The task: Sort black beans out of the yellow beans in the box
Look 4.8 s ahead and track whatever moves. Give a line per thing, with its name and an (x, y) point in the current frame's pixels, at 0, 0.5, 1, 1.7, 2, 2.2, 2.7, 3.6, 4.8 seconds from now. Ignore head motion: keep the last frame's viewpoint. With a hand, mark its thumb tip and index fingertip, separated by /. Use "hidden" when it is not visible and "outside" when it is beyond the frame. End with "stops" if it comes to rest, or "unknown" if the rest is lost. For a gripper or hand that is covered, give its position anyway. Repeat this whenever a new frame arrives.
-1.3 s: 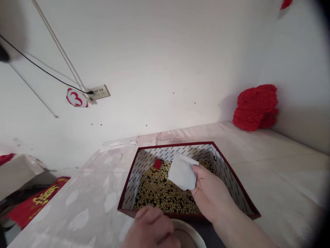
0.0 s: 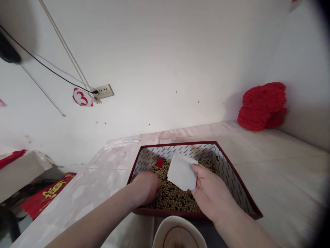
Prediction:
folded white tissue: (182, 172) (182, 184) (181, 182) (176, 178) (179, 175) (185, 170) (183, 169) (183, 180) (177, 176)
left hand: (155, 192)/(154, 193) (178, 173)/(178, 179) (176, 176)/(176, 182) (180, 202)/(177, 213) (181, 242)/(177, 245) (160, 182)/(163, 182) (172, 184)/(174, 183) (175, 177)/(178, 180) (172, 199)/(173, 211)
right hand: (188, 165)/(188, 157) (179, 171)/(179, 167) (179, 171)/(178, 166) (181, 170)/(180, 164) (185, 166)/(185, 162) (190, 162)/(191, 158) (190, 163)/(189, 158) (179, 169)/(176, 163) (181, 167)/(180, 163)

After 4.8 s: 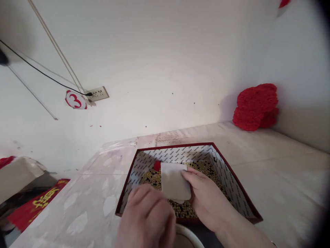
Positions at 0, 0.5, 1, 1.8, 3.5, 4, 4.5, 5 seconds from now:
folded white tissue: (175, 181) (184, 173) (181, 175) (183, 190) (188, 170) (186, 171) (182, 174) (181, 189)
left hand: (171, 206)/(172, 220) (152, 186)/(154, 185) unknown
right hand: (179, 171)/(178, 167) (189, 165)/(191, 160) (187, 167)/(188, 161) (176, 176)/(176, 170) (193, 166)/(194, 160) (190, 176)/(191, 164) (188, 166)/(187, 160) (179, 176)/(178, 169)

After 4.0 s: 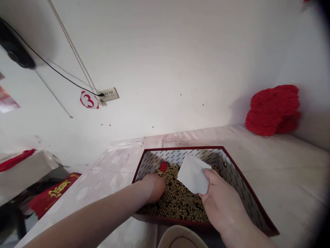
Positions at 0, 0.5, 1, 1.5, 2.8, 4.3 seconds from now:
folded white tissue: (193, 174) (190, 176) (189, 191) (188, 193) (188, 180) (185, 184)
right hand: (198, 178)/(199, 166) (196, 168)/(195, 162) (187, 178)/(186, 171) (186, 181)/(185, 173) (194, 169)/(196, 165) (189, 173)/(189, 168)

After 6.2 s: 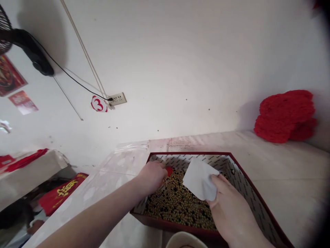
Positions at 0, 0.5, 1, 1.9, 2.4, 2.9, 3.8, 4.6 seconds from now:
folded white tissue: (200, 179) (199, 180) (197, 181) (193, 187) (201, 179) (200, 180) (196, 181) (192, 194)
left hand: (163, 180)/(162, 182) (167, 192)/(166, 186) (168, 187)/(165, 183) (184, 184)/(184, 189) (183, 226)/(176, 232) (171, 184)/(169, 178) (169, 178)/(171, 179) (184, 190)/(186, 195)
right hand: (207, 178)/(206, 175) (206, 181)/(206, 177) (204, 175)/(204, 171) (199, 177)/(197, 171) (206, 192)/(206, 178) unknown

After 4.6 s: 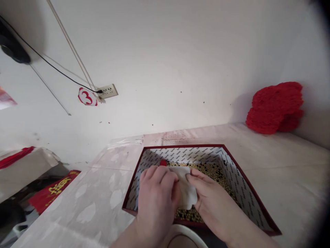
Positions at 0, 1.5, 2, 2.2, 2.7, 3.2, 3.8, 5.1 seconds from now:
folded white tissue: (185, 187) (190, 176) (189, 177) (189, 177) (189, 177) (185, 203) (182, 199) (159, 173)
right hand: (184, 175)/(182, 169) (196, 166)/(198, 163) (197, 169)/(197, 165) (196, 169)/(197, 167) (195, 170)/(193, 164) (180, 183)/(179, 177) (180, 181)/(176, 176) (196, 182)/(195, 187)

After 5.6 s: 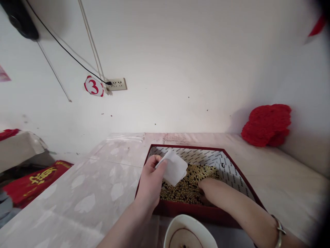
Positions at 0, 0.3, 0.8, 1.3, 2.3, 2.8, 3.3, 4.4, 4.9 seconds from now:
folded white tissue: (173, 167) (174, 172) (179, 177) (185, 188) (192, 190) (190, 189) (193, 191) (192, 188) (192, 200)
left hand: (166, 160)/(163, 167) (167, 162)/(163, 170) (173, 165)/(175, 171) (185, 177)/(195, 180) (186, 180)/(193, 169) (181, 177)/(189, 170) (184, 179)/(191, 170) (183, 178)/(183, 185) (169, 162)/(179, 166)

